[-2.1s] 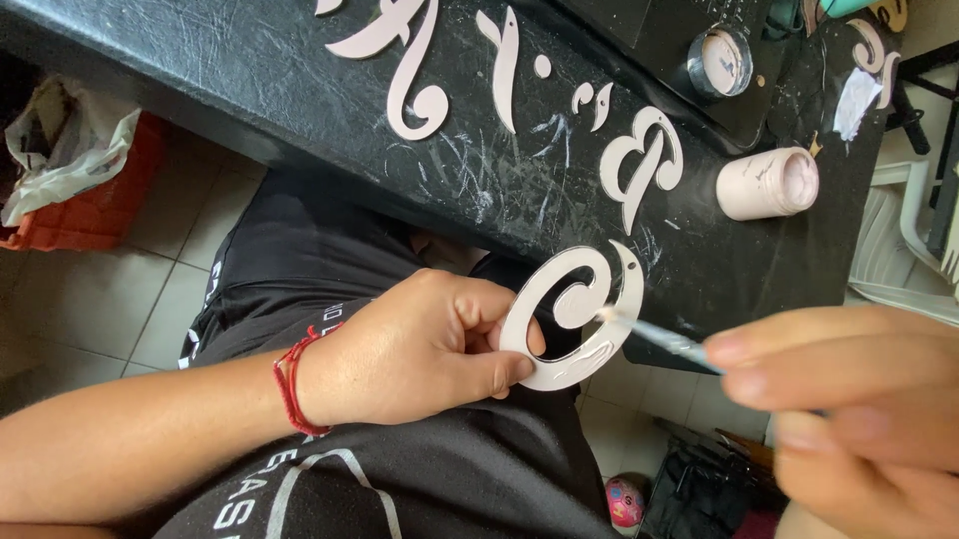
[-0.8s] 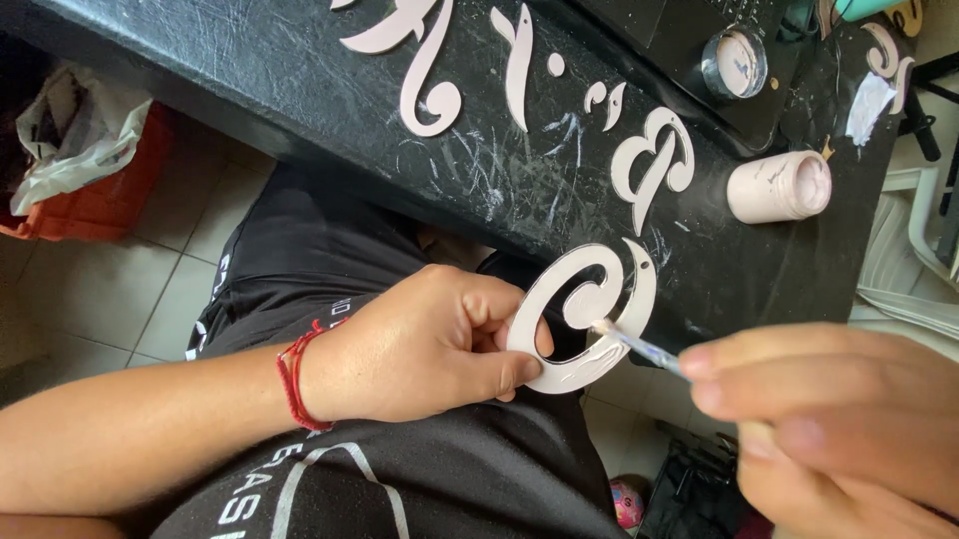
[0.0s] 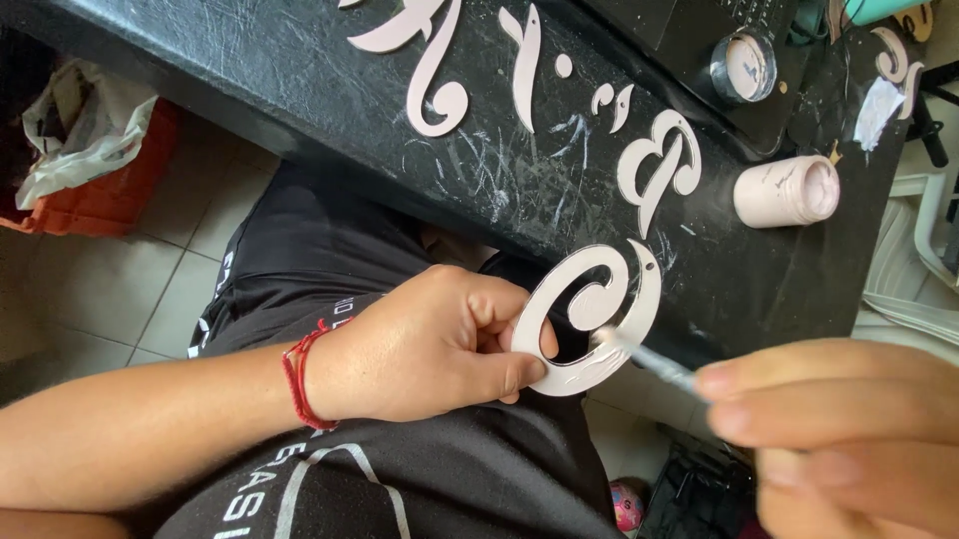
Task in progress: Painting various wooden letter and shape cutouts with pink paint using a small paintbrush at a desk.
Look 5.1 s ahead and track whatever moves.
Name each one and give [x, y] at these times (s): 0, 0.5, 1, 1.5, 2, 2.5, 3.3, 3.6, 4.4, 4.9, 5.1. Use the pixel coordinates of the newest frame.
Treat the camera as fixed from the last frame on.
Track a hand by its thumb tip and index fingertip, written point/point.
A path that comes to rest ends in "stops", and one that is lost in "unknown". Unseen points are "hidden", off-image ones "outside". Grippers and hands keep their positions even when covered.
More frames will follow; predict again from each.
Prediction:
pink wooden swirl letter cutout: [589, 317] [591, 318] [588, 311] [588, 313] [582, 324] [578, 336] [583, 346] [579, 343] [580, 357] stops
small paintbrush with black handle: [682, 377] [652, 368] [660, 336] [691, 327] [698, 330] [741, 351] [776, 327] [777, 342] [768, 298] [751, 316] [757, 287]
left hand: [543, 371]/[544, 372] [543, 369]/[544, 370] [540, 365]/[548, 365] [541, 369]/[546, 368] [539, 379]/[542, 376] [533, 389]/[536, 387] [528, 393]/[534, 398] [524, 391]/[533, 393] [517, 404]/[531, 406] stops
right hand: [759, 441]/[822, 456] [728, 426]/[767, 423] [739, 373]/[764, 386] [764, 376]/[808, 385] [778, 386]/[841, 371] [846, 408]/[933, 388] [789, 345]/[871, 317] [843, 371]/[943, 326] [784, 292]/[857, 256] [780, 309]/[846, 282] [798, 284]/[872, 266]

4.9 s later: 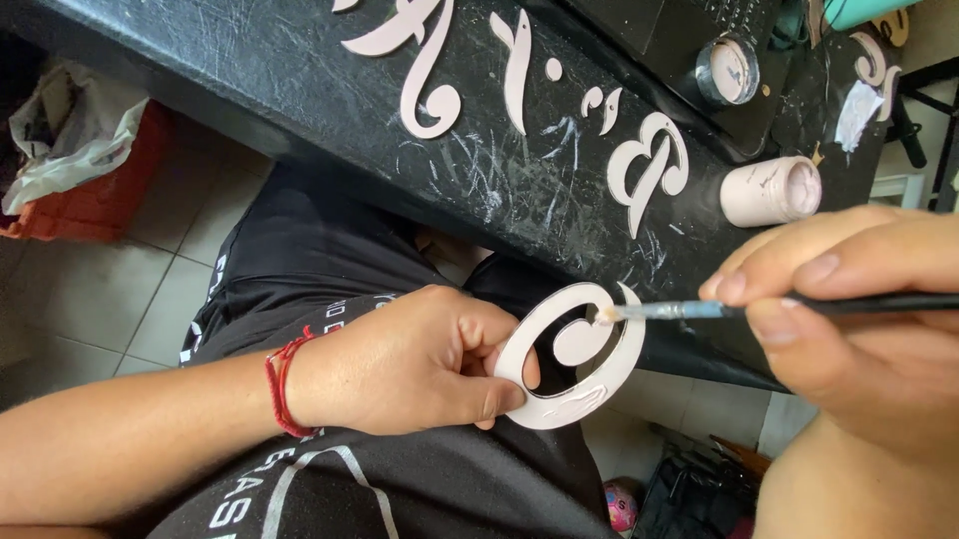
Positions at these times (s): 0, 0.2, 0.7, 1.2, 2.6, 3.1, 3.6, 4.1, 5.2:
pink wooden swirl letter cutout: [572, 353] [573, 356] [573, 352] [573, 346] [570, 294] [580, 293] [522, 288] [650, 274] [654, 288]
small paintbrush with black handle: [734, 308] [740, 280] [724, 312] [725, 303] [706, 374] [687, 376] [680, 430] outside [915, 444]
left hand: [517, 402]/[523, 402] [511, 402]/[521, 405] [517, 400]/[524, 401] [517, 394]/[524, 394] [531, 349]/[525, 352] [538, 350]/[541, 348] [486, 343]/[486, 345] [613, 356]/[623, 336] [612, 352]/[623, 340]
right hand: [762, 301]/[822, 273] [779, 277]/[846, 258] [774, 328]/[837, 329] [776, 315]/[845, 325] [721, 397]/[784, 435] [699, 416]/[756, 450] outside [923, 511]/[924, 496] outside

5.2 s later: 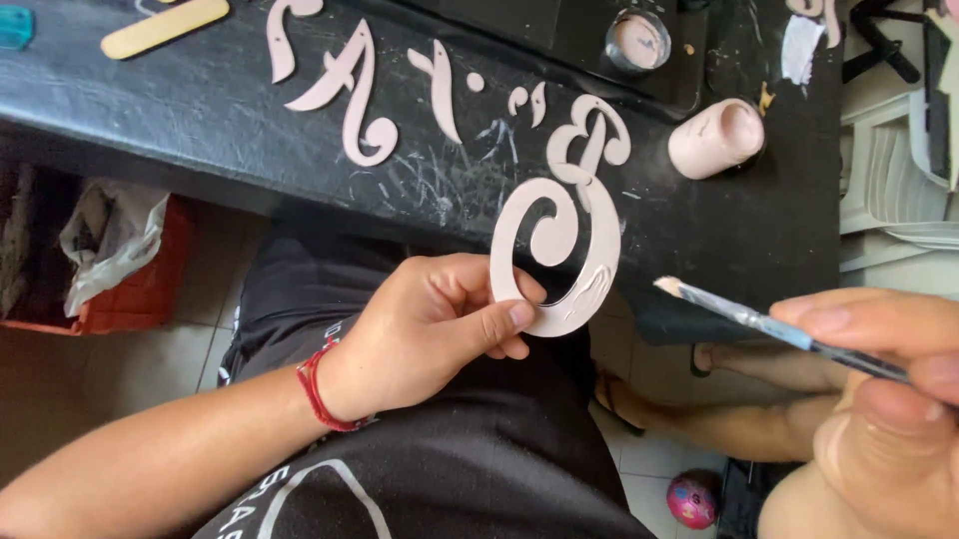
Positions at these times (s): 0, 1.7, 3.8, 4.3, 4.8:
pink wooden swirl letter cutout: [556, 252] [587, 261] [697, 224] [740, 221] [786, 217]
small paintbrush with black handle: [791, 335] [732, 329] [671, 259] [714, 251] [760, 243]
left hand: [528, 317]/[543, 305] [484, 220]/[515, 196] unknown
right hand: [933, 388]/[941, 330] [657, 302]/[660, 295] [715, 294]/[702, 287] unknown

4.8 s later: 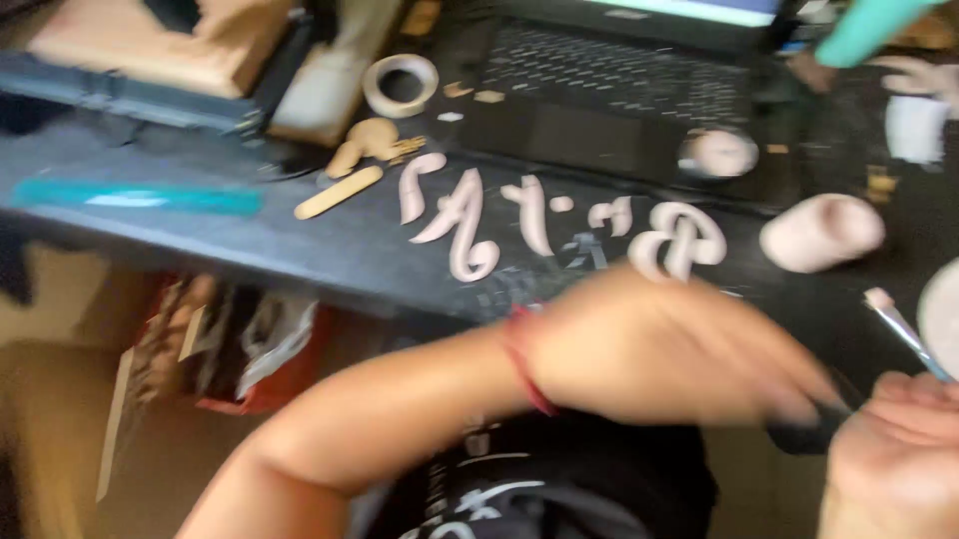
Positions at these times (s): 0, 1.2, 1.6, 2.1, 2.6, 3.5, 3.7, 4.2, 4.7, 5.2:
pink wooden swirl letter cutout: [943, 314] [834, 313] [843, 307] [829, 330] [728, 312] [719, 364] [707, 363] [713, 370] [715, 377] [712, 379]
small paintbrush with black handle: [914, 344] [944, 480] [935, 488] [900, 488] [880, 373] [886, 460] [870, 478] [878, 483] [879, 477] [835, 508]
left hand: [773, 405]/[821, 393] [741, 395]/[760, 354] [802, 395]/[718, 389] [776, 412]/[799, 375] [663, 373]/[698, 370] [657, 416]/[677, 412] [649, 414]/[665, 414] [640, 410]/[658, 415] [644, 408]/[661, 422] [639, 408]/[667, 414]
right hand: outside/[958, 412] [886, 396]/[871, 405] [878, 397]/[829, 361] [839, 403]/[811, 363] [883, 413]/[914, 418] [863, 452]/[879, 435] [843, 467]/[841, 448] [901, 505]/[914, 495] [878, 485]/[887, 469] outside/[839, 519]

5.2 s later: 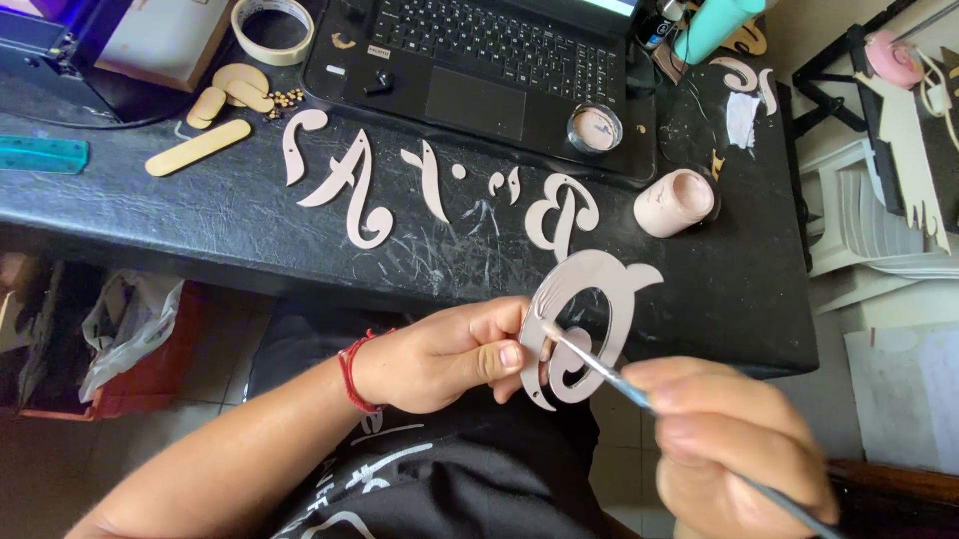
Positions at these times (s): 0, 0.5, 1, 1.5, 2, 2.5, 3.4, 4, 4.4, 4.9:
pink wooden swirl letter cutout: [581, 325] [586, 331] [587, 327] [584, 324] [586, 327] [593, 332] [589, 344] [588, 338] [587, 338] [580, 338]
small paintbrush with black handle: [667, 418] [722, 378] [695, 388] [680, 409] [679, 401] [690, 407] [760, 373] [699, 406] [697, 415] [698, 415]
left hand: [520, 356]/[546, 360] [525, 362]/[534, 376] [529, 356]/[538, 364] [528, 353]/[544, 359] [532, 361]/[550, 361] [533, 363]/[548, 366] [526, 372]/[546, 376] [527, 367]/[550, 370] [526, 366]/[543, 369] [520, 371]/[541, 373]
right hand: [670, 445]/[670, 426] [742, 389]/[745, 381] [692, 397]/[693, 382] [685, 424]/[680, 411] [678, 408]/[677, 395] [701, 427]/[702, 409] [784, 388]/[791, 374] [701, 408]/[698, 398] [702, 419]/[706, 407] [706, 426]/[703, 406]

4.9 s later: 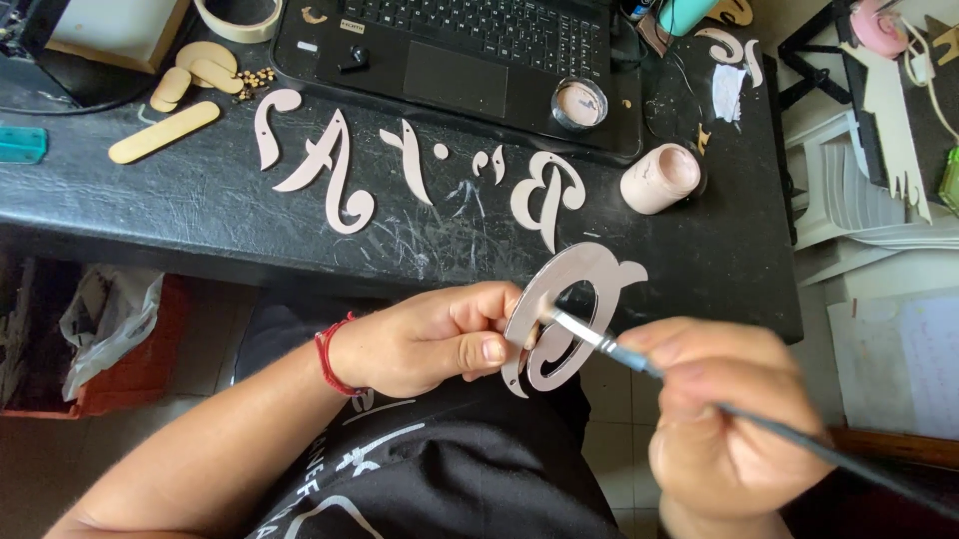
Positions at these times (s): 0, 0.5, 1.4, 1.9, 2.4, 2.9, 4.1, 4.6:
pink wooden swirl letter cutout: [563, 314] [552, 325] [559, 322] [564, 324] [565, 323] [570, 329] stops
small paintbrush with black handle: [682, 386] [821, 383] [760, 367] [763, 385] [745, 390] [722, 397] [757, 395] [758, 403]
left hand: [503, 350]/[526, 351] [477, 345]/[503, 353] [494, 362]/[515, 365] [502, 364]/[520, 365] stops
right hand: [690, 397]/[688, 377] [876, 432]/[893, 395] [759, 363]/[768, 349] [756, 381]/[765, 362] [744, 385]/[754, 369] [726, 398]/[742, 385] [754, 406]/[777, 386] [751, 404]/[773, 385]

